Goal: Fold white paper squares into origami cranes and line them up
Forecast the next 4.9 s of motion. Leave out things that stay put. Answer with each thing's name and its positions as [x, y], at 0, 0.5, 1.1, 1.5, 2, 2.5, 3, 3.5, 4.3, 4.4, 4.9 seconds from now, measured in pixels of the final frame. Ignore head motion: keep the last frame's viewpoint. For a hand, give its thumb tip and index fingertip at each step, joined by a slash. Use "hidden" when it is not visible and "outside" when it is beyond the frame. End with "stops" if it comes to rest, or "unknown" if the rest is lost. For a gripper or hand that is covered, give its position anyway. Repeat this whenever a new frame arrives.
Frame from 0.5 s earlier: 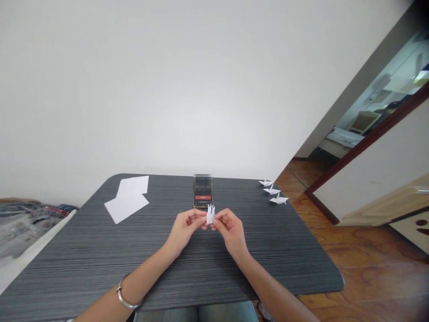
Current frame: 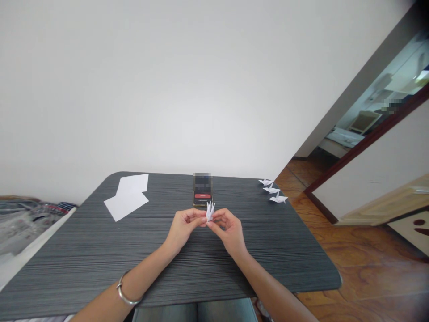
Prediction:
left hand: [209, 219]/[210, 215] [210, 221]/[210, 216] [208, 221]/[208, 219] [209, 222]/[209, 219] [207, 220]/[208, 219] [205, 223]/[206, 226] [206, 226]/[208, 226] [206, 224]/[207, 225] stops
right hand: [208, 223]/[211, 219] [210, 223]/[211, 219] [209, 224]/[208, 222] [210, 226]/[209, 223] [214, 223]/[210, 220] [215, 223]/[211, 225] [215, 225]/[212, 227] [214, 224]/[213, 226] [212, 228]/[211, 228] [212, 227]/[212, 228] [210, 224]/[211, 225]

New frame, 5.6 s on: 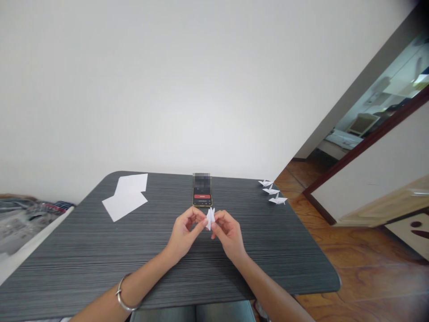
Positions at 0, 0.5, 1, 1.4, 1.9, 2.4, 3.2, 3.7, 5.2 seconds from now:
white origami paper crane: [210, 218] [210, 218] [210, 216] [210, 218] [212, 218] [212, 217] [210, 216] [212, 220] [211, 227]
left hand: [209, 221]/[206, 220] [208, 221]/[205, 220] [210, 221]/[207, 223] [211, 227]/[206, 222] [207, 225]/[207, 227] [208, 224]/[207, 227] [209, 222]/[208, 215] [212, 227]/[209, 222] [217, 235]/[208, 236]
right hand: [211, 224]/[211, 224] [211, 225]/[213, 225] [210, 224]/[213, 212] [211, 222]/[216, 218] [212, 223]/[214, 224] [212, 222]/[213, 225] [210, 223]/[214, 217] [218, 219]/[214, 220] [216, 222]/[217, 226]

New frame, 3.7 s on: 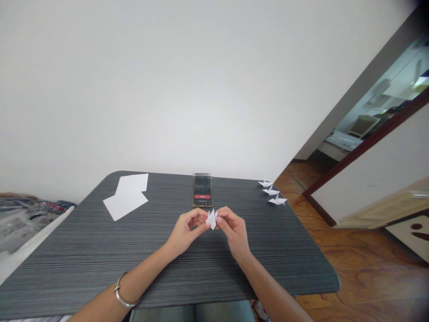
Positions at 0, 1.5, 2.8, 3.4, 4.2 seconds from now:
left hand: [212, 226]/[210, 221] [217, 234]/[209, 235] [213, 229]/[207, 231] [213, 228]/[207, 232] [208, 222]/[209, 224]
right hand: [218, 219]/[214, 219] [216, 222]/[217, 225] [213, 219]/[212, 219] [212, 221]/[211, 224] [210, 223]/[208, 222]

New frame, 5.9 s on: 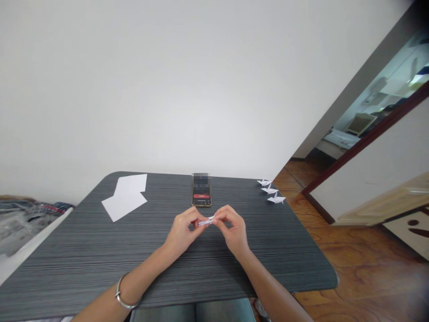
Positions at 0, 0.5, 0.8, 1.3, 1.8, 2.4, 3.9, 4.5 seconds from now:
left hand: [207, 223]/[208, 224] [207, 222]/[207, 225] [207, 223]/[208, 225] [209, 220]/[205, 223] [210, 224]/[208, 226] [213, 228]/[209, 228] [214, 230]/[208, 228] [205, 224]/[204, 227]
right hand: [214, 219]/[214, 223] [212, 220]/[211, 222] [215, 219]/[214, 223] [217, 215]/[213, 213] [212, 222]/[212, 223] [213, 222]/[214, 225] [213, 216]/[217, 224] [209, 221]/[210, 220]

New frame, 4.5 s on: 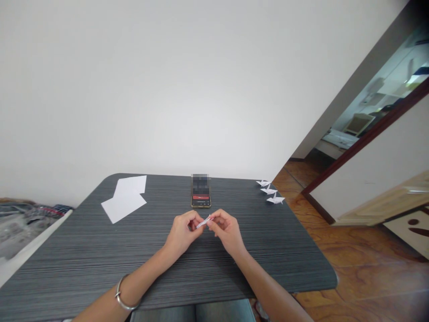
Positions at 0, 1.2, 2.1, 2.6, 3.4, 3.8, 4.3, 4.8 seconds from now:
left hand: [203, 225]/[203, 228] [208, 223]/[203, 217] [208, 222]/[203, 221] [208, 225]/[205, 219] [205, 220]/[205, 218] [206, 223]/[202, 219] [207, 224]/[202, 219] [207, 223]/[205, 220]
right hand: [207, 222]/[209, 221] [214, 217]/[216, 207] [212, 217]/[213, 214] [207, 221]/[210, 220] [210, 223]/[210, 226] [210, 221]/[213, 216] stops

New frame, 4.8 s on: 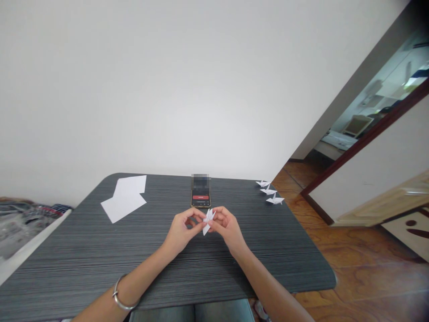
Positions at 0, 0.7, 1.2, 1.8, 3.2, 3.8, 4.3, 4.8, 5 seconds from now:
left hand: [208, 222]/[206, 220] [211, 225]/[208, 235] [210, 227]/[204, 234] [210, 229]/[203, 234] [210, 223]/[204, 231] [206, 218]/[205, 229] [200, 210]/[199, 213] [208, 222]/[203, 219] [207, 220]/[201, 217]
right hand: [209, 221]/[211, 214] [211, 218]/[215, 222] [209, 221]/[211, 221] [208, 225]/[213, 224] [215, 215]/[213, 220] [209, 225]/[208, 219] [212, 219]/[213, 221] [208, 220]/[211, 222] [208, 222]/[212, 220]

